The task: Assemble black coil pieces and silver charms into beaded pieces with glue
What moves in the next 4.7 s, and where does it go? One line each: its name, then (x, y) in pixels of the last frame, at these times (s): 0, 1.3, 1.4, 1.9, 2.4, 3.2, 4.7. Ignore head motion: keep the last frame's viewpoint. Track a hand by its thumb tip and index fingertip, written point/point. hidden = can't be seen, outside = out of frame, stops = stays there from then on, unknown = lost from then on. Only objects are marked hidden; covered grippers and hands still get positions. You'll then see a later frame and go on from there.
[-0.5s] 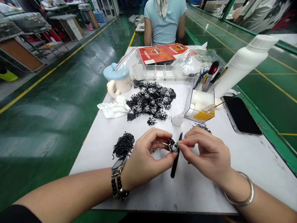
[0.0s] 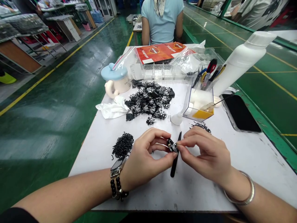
left hand: (176, 156)/(172, 139) (176, 157)/(173, 141) (175, 157)/(173, 142) (176, 158)/(174, 143) (179, 158)/(176, 142) (182, 159)/(177, 143) (180, 157)/(173, 141)
right hand: (180, 146)/(179, 147) (182, 149)/(178, 149) (182, 149)/(178, 150) (182, 148)/(180, 152) (185, 147)/(185, 155) (185, 148)/(186, 156) (180, 146)/(178, 148)

